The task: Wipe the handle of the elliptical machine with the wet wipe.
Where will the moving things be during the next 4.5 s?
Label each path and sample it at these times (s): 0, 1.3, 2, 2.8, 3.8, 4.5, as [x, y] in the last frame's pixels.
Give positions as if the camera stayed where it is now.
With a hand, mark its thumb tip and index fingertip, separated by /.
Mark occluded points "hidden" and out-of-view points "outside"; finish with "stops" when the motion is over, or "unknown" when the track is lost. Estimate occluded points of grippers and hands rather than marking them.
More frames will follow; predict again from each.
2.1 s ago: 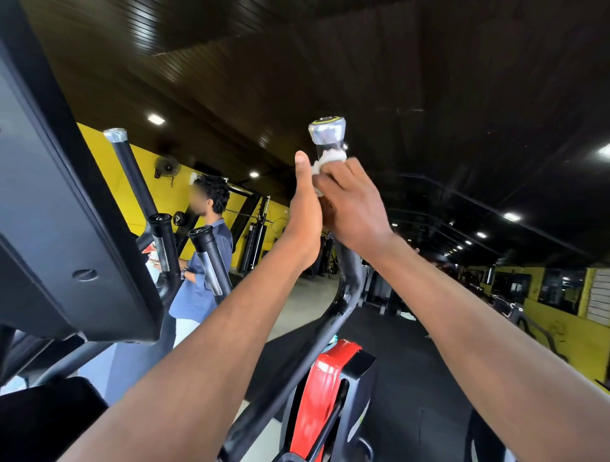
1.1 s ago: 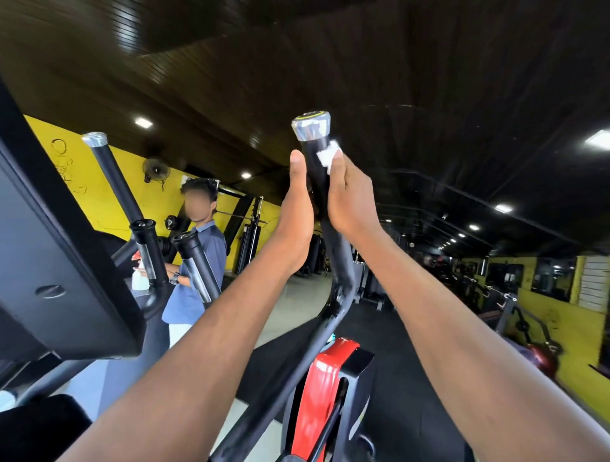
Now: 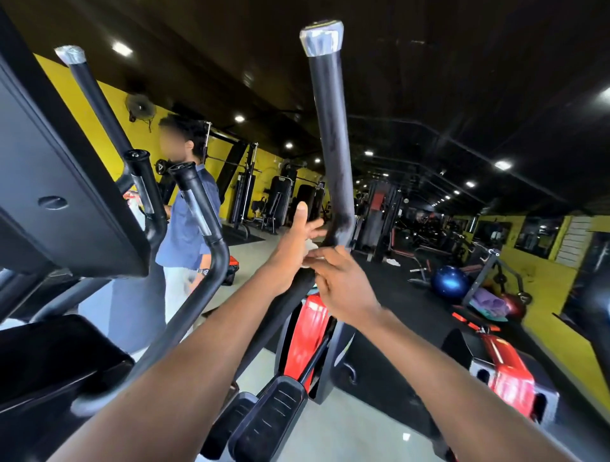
white wet wipe: [311, 249] [285, 277] [245, 320] hidden [329, 224] [383, 295]
left hand: [300, 205]/[327, 222] [257, 269]/[283, 292] [234, 291]/[240, 310] [255, 295]/[260, 308] [318, 228]/[323, 239] [383, 303]/[381, 290]
right hand: [327, 267]/[313, 257] [293, 290]/[287, 270] [251, 352]/[241, 330] [254, 383]/[226, 356] [349, 249]/[337, 227] [390, 308]/[385, 300]

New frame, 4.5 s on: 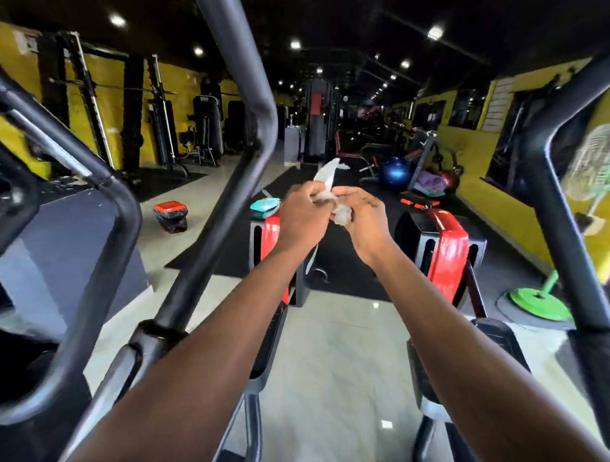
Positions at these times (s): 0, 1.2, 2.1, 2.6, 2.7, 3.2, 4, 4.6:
white wet wipe: [330, 193] [232, 194] [130, 150] [40, 99] [27, 83] [38, 91] [54, 148] [61, 117]
left hand: [332, 202]/[327, 188] [238, 190]/[237, 189] [150, 143]/[150, 150] [84, 86]/[34, 97] [81, 93]/[46, 101] [82, 100]/[20, 111] [101, 100]/[4, 123] [88, 156]/[53, 163]
right hand: [339, 205]/[333, 197] [227, 178]/[228, 189] [135, 150]/[117, 139] [62, 127]/[40, 112] [46, 107]/[19, 87] [80, 128]/[31, 111] [32, 109]/[35, 129] [105, 163]/[63, 138]

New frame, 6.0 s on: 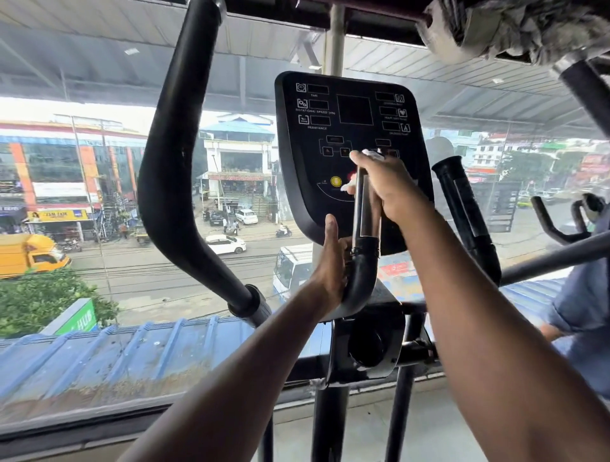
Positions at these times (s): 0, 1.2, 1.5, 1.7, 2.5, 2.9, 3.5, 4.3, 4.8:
white wet wipe: [360, 171] [367, 199] [372, 202] [367, 225] [386, 285] [348, 297] [353, 299] [352, 289] [344, 284]
left hand: [329, 214]/[373, 241] [328, 216]/[375, 229] [322, 223]/[368, 237] [327, 232]/[370, 249] [323, 270]/[364, 298] [318, 265]/[362, 297] [326, 268]/[362, 289] [335, 289]/[337, 290] [338, 294]/[347, 298]
right hand: [353, 153]/[360, 157] [353, 245]/[347, 202] [351, 259]/[347, 222] [357, 262]/[355, 227] [391, 278]/[389, 263] [355, 297]/[350, 282] [347, 313]/[339, 283] [376, 289]/[385, 280] [363, 261]/[350, 258]

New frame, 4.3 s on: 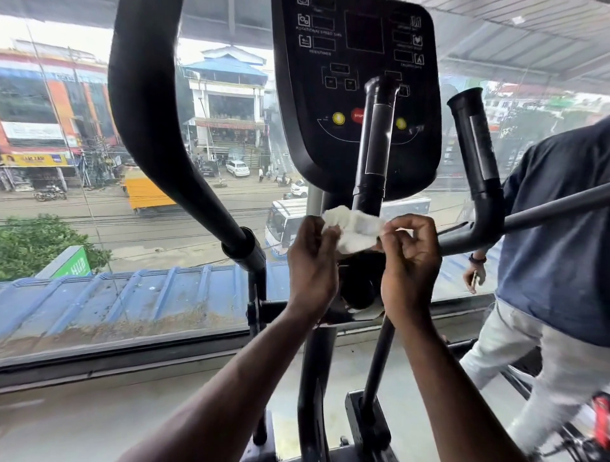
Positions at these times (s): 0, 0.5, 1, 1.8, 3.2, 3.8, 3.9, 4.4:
white wet wipe: [354, 230] [345, 225] [334, 228] [319, 249] [334, 240] [324, 245] [311, 244] [321, 244]
left hand: [335, 230]/[337, 231] [338, 235]/[347, 239] [327, 242]/[335, 230] [317, 257]/[321, 241] [320, 248]/[329, 233] [306, 251]/[316, 242] [299, 254]/[309, 248] [319, 241]/[331, 238]
right hand: [380, 229]/[389, 220] [367, 201]/[352, 198] [367, 202]/[347, 200] [363, 214]/[332, 226] [364, 219]/[339, 230] [365, 218]/[341, 230] [364, 216]/[341, 231] [364, 223]/[338, 225]

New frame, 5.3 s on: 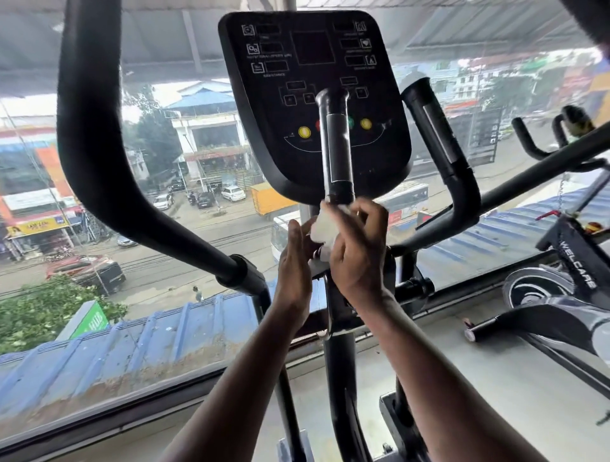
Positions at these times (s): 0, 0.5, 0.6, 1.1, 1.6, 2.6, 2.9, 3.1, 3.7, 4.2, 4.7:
white wet wipe: [325, 229] [330, 227] [324, 210] [327, 221] [347, 234] [332, 271] [327, 266] [323, 270] [311, 280] [339, 264] [357, 212]
left hand: [296, 219]/[328, 221] [309, 214]/[344, 228] [311, 210]/[346, 233] [310, 212]/[346, 227] [339, 168]/[353, 184] [351, 215]/[339, 210] [350, 216]/[341, 210] [349, 216]/[340, 208] [350, 216]/[342, 208] [348, 214]/[343, 211] [337, 201]/[360, 217]
right hand: [352, 223]/[330, 198] [334, 224]/[329, 212] [329, 202]/[328, 191] [335, 207]/[331, 197] [345, 240]/[349, 243] [327, 274]/[322, 266] [314, 284]/[324, 265] [305, 287]/[321, 260] [300, 289]/[303, 266] [334, 254]/[327, 249] [356, 223]/[358, 214]

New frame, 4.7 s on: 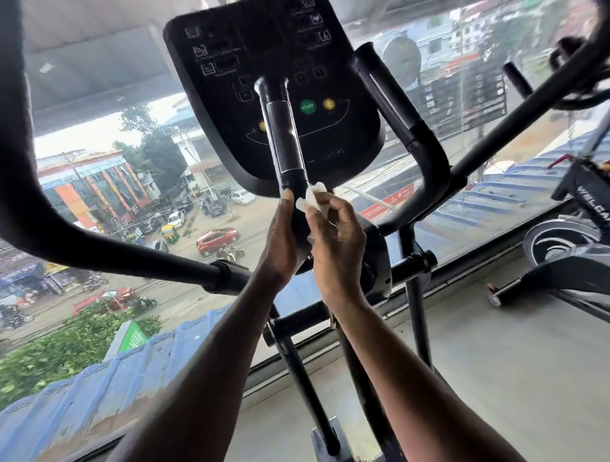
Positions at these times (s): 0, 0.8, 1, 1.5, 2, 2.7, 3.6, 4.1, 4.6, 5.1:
white wet wipe: [312, 199] [287, 152] [275, 128] [278, 99] [259, 87] [281, 91] [314, 185] [322, 219] [314, 256] hidden
left hand: [292, 191]/[322, 203] [240, 154]/[295, 158] [240, 156]/[297, 150] [247, 151]/[268, 160] [231, 138]/[273, 146] [222, 121]/[264, 129] [284, 129]/[299, 148] [292, 146]/[304, 163] [298, 154]/[314, 179] [299, 153]/[314, 174]
right hand: [312, 211]/[313, 201] [277, 189]/[267, 173] [275, 156]/[264, 132] [257, 150]/[254, 114] [256, 138]/[258, 78] [267, 122]/[279, 85] [302, 207]/[310, 183] [291, 255]/[314, 220] [280, 293]/[305, 257] [277, 290]/[291, 262]

